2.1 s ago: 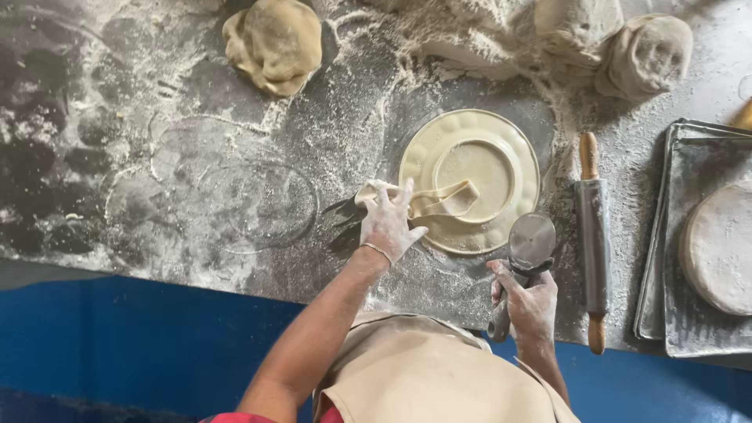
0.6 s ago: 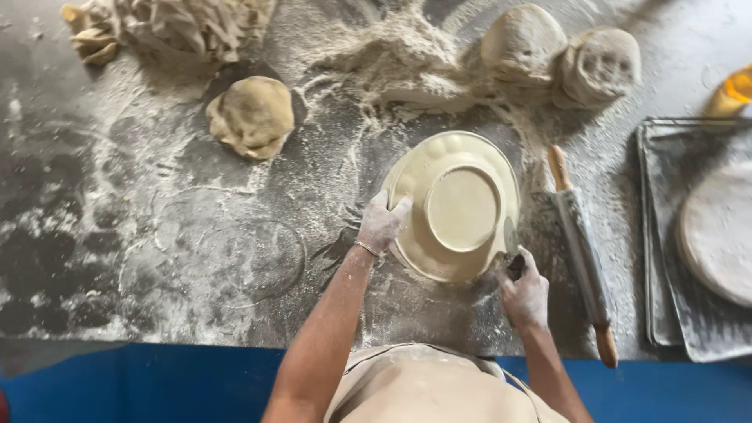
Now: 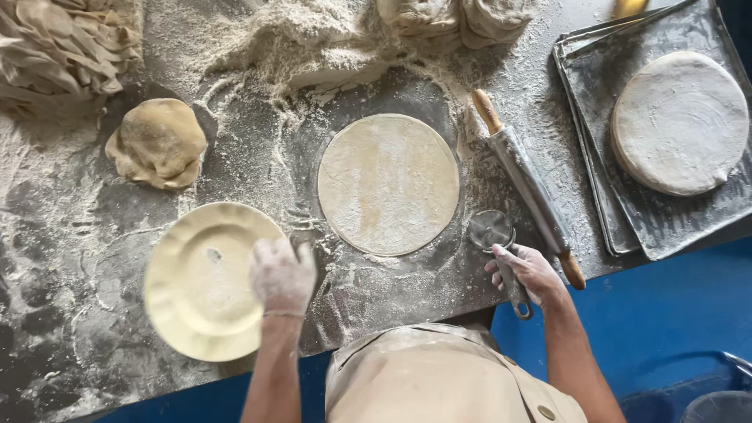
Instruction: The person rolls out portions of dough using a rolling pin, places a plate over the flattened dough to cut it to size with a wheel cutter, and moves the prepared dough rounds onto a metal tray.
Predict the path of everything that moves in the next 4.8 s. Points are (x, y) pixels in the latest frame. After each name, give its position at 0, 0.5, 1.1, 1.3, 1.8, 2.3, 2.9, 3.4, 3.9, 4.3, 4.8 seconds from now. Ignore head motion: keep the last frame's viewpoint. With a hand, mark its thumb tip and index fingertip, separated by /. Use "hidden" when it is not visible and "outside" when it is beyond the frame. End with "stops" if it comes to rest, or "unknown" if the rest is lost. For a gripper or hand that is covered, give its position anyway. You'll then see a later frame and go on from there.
cream plate: (217, 281) (192, 292) stops
wheel cutter: (502, 256) (496, 274) (491, 191) (486, 212) stops
thin dough round: (388, 184) (388, 184) (394, 185) (402, 197) (513, 170) (633, 137) (655, 112) (645, 139) stops
dough portion: (157, 142) (157, 142) (157, 142) (157, 142) (157, 142) (157, 142) (157, 142) (157, 142) (124, 156) (292, 122) (286, 130)
left hand: (301, 242)/(282, 244) (445, 247)/(454, 213) (407, 209)/(425, 187) (420, 203)/(428, 174) (546, 135)/(540, 124) (568, 139)/(557, 141) (646, 99)/(665, 70) (292, 165)/(278, 152) (115, 166)/(106, 174) (302, 162)/(291, 146) (312, 175)/(312, 137)
right hand: (497, 247)/(491, 256) (495, 268)/(494, 280) (489, 196)/(491, 201) (484, 221)/(482, 214) (574, 198)/(549, 179) (643, 191)/(645, 182) (635, 155)/(664, 140) (596, 79)/(609, 63) (339, 139)/(353, 96) (343, 95)/(345, 80) (318, 86)/(324, 68)

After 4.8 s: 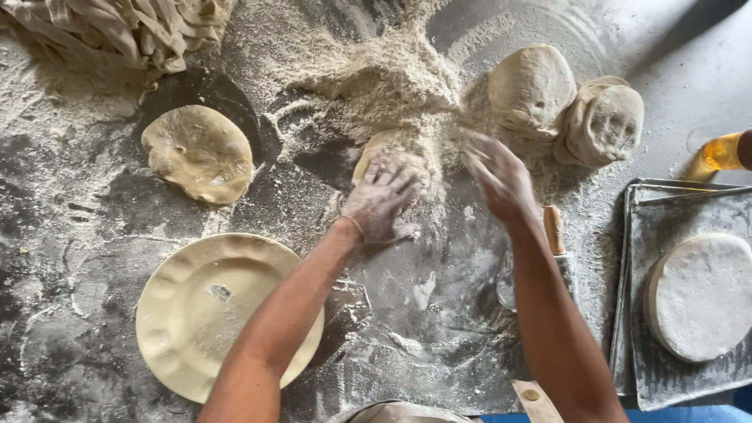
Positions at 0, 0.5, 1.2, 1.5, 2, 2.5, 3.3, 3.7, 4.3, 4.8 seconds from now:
wheel cutter: (512, 300) (518, 309) (605, 271) stops
steel rolling pin with wooden handles: (564, 288) (564, 288) (564, 288) (564, 288) (564, 288) (564, 288) (564, 282) (501, 277) (451, 181) (452, 162)
dough portion: (394, 167) (413, 161) (460, 226) (460, 226) (460, 226) (460, 226) (438, 232) (455, 289) (452, 225) (445, 223)
left hand: (415, 228)/(421, 186) (409, 151)/(406, 150) (406, 250)/(398, 247) (357, 367)/(321, 347) (344, 338)/(285, 319) (419, 186)/(398, 155) (471, 247)/(473, 211) (441, 261)/(421, 220) (375, 140)/(371, 149) (380, 123)/(373, 131)
right hand: (470, 157)/(474, 137) (516, 342)/(531, 316) (589, 332)/(602, 320) (499, 384)/(535, 342) (334, 222)/(363, 169) (482, 295)/(511, 272) (564, 325)/(595, 313) (514, 330)/(534, 315) (545, 170)/(538, 192) (539, 166)/(541, 180)

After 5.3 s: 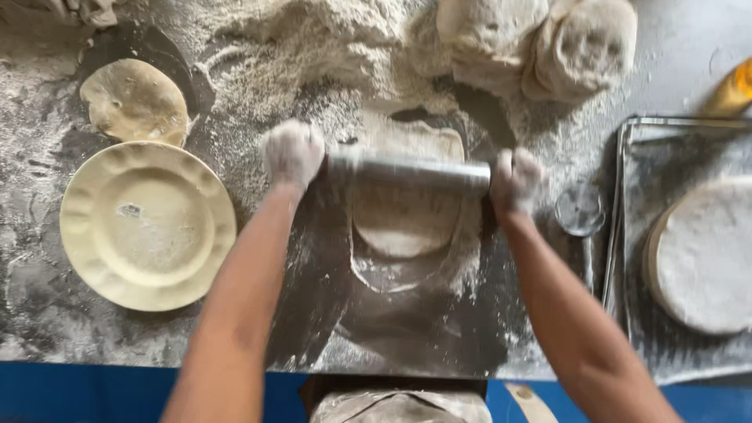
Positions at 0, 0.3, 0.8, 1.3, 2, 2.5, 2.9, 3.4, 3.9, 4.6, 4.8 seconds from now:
steel rolling pin with wooden handles: (408, 172) (390, 286) (533, 257) (563, 252) (563, 252) (575, 255) (413, 208) (453, 185) (403, 213) (446, 106) (403, 232)
dough portion: (408, 194) (410, 219) (395, 219) (435, 217) (380, 183) (384, 205) (388, 177) stops
left hand: (312, 129)/(307, 139) (307, 244)/(302, 255) (404, 168)/(398, 157) (402, 263)/(415, 262) (379, 224)/(359, 187) (462, 264)/(468, 222) (283, 200)/(255, 167) (385, 72)/(382, 92) (288, 183)/(289, 194) (339, 21)/(335, 43) (320, 140)/(317, 159)
right hand: (504, 162)/(501, 182) (479, 291)/(481, 303) (567, 332)/(559, 341) (455, 265)/(458, 254) (423, 104)/(418, 68) (556, 307)/(583, 311) (438, 267)/(465, 249) (534, 211)/(516, 229) (484, 163)/(493, 180) (545, 125)/(537, 145) (493, 231)/(488, 250)

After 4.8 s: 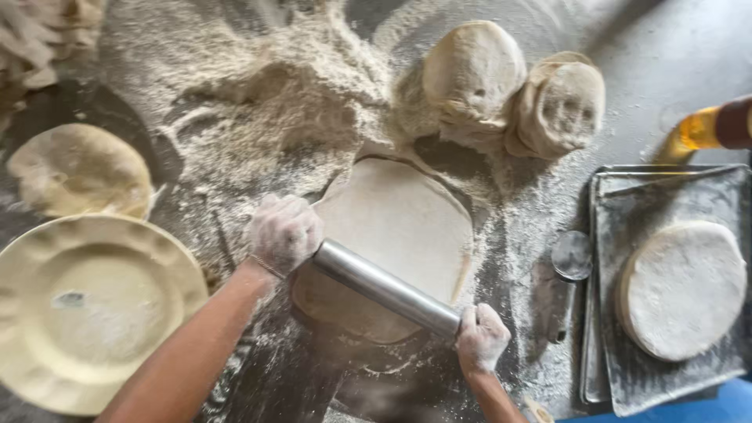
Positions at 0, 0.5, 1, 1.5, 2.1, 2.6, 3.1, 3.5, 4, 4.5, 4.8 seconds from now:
steel rolling pin with wooden handles: (387, 289) (403, 308) (389, 271) (396, 286) (398, 201) (384, 208) (420, 355) (520, 318) (549, 326) stops
dough portion: (385, 247) (385, 247) (385, 247) (385, 247) (385, 247) (385, 247) (385, 247) (385, 247) (371, 253) (468, 279) (429, 256)
left hand: (316, 214)/(312, 234) (306, 277)/(305, 289) (277, 296)/(288, 318) (281, 304)/(295, 321) (288, 155)/(289, 166) (271, 177)/(273, 186) (290, 282)/(275, 268) (428, 341)/(430, 307) (364, 156)/(361, 148) (397, 215)/(419, 216) (310, 249)/(333, 261)
right hand: (478, 296)/(474, 313) (490, 280)/(495, 296) (462, 194)/(468, 217) (465, 195)/(467, 203) (498, 188)/(496, 210) (475, 184)/(475, 202) (497, 365)/(495, 391) (540, 375)/(544, 386) (434, 230)/(443, 228) (589, 358)/(587, 330) (458, 413)/(454, 395)

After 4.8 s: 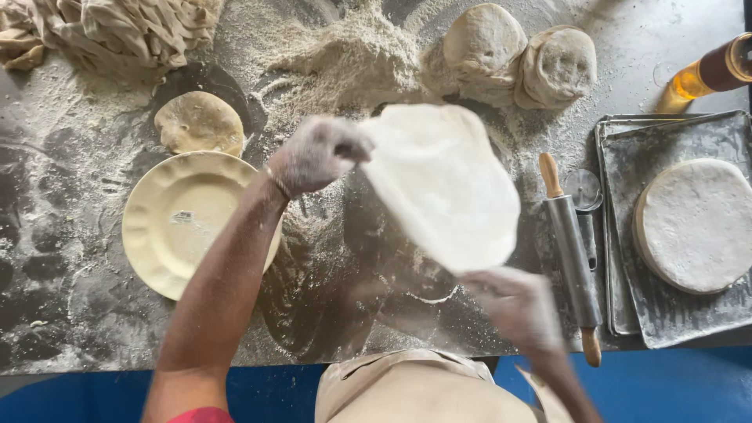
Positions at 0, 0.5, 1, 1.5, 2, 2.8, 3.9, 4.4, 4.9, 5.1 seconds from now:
cream plate: (197, 226) (192, 221) (353, 186) (408, 207) (412, 208) stops
wheel cutter: (584, 211) (584, 211) (593, 216) (546, 275) (394, 297) (405, 135) (469, 207) (442, 243) (485, 260) (469, 264)
dough portion: (444, 182) (416, 207) stops
strip of dough trimming: hidden hidden hidden hidden hidden hidden (342, 196) (394, 232) hidden hidden
left hand: (353, 150)/(368, 158) (243, 257)/(233, 228) (294, 225)/(296, 218) (354, 232)/(342, 244) (423, 234)/(429, 187) (423, 230)/(419, 200) (328, 209)/(329, 210) (407, 234)/(402, 231) (270, 132)/(258, 126) (351, 211)/(352, 214)
right hand: (470, 290)/(467, 277) (570, 228)/(577, 228) (573, 229)/(587, 231) (539, 283)/(544, 270) (385, 281)/(372, 287) (423, 145)/(424, 135) (490, 217)/(490, 202) (443, 236)/(443, 226) (471, 257)/(477, 255) (461, 257)/(471, 245)

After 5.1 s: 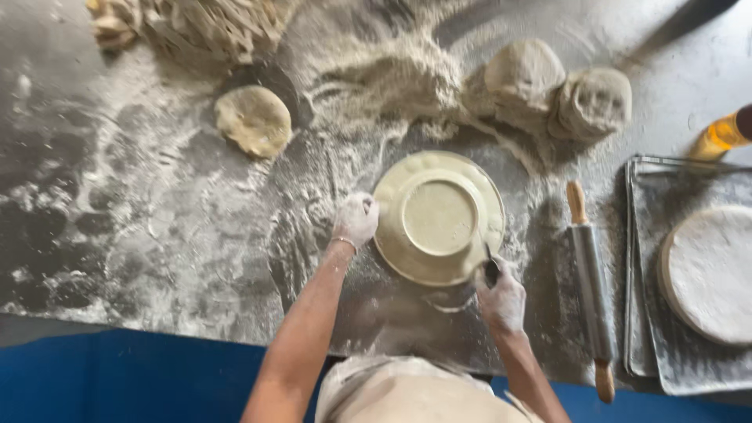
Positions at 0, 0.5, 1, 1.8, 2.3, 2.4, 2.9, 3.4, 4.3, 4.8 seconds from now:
cream plate: (438, 217) (393, 211) (269, 224) stops
wheel cutter: (490, 266) (542, 259) (542, 274) (559, 204) (696, 213) (730, 216) outside outside (493, 224) (501, 240)
dough portion: (434, 215) (434, 215) (434, 215) (432, 214) (475, 254) (519, 258) (712, 260) (736, 287) (690, 261) (690, 261)
dough portion: (253, 120) (253, 120) (253, 120) (253, 120) (253, 120) (253, 120) (253, 120) (253, 120) (218, 124) (382, 127)
left hand: (376, 210)/(376, 214) (363, 227)/(371, 208) (407, 209)/(396, 180) (429, 254)/(438, 223) (498, 257)/(492, 252) (540, 242)/(533, 246) (671, 230)/(658, 235) (586, 241)/(580, 239) (225, 112)/(181, 104) (398, 114)/(373, 66)
right hand: (479, 268)/(491, 258) (512, 274)/(513, 272) (520, 292)/(514, 306) (521, 242)/(521, 259) (553, 287)/(530, 271) (591, 298)/(581, 281) (709, 322)/(719, 309) (688, 280)/(734, 268) (499, 265)/(522, 248) (511, 274)/(536, 254)

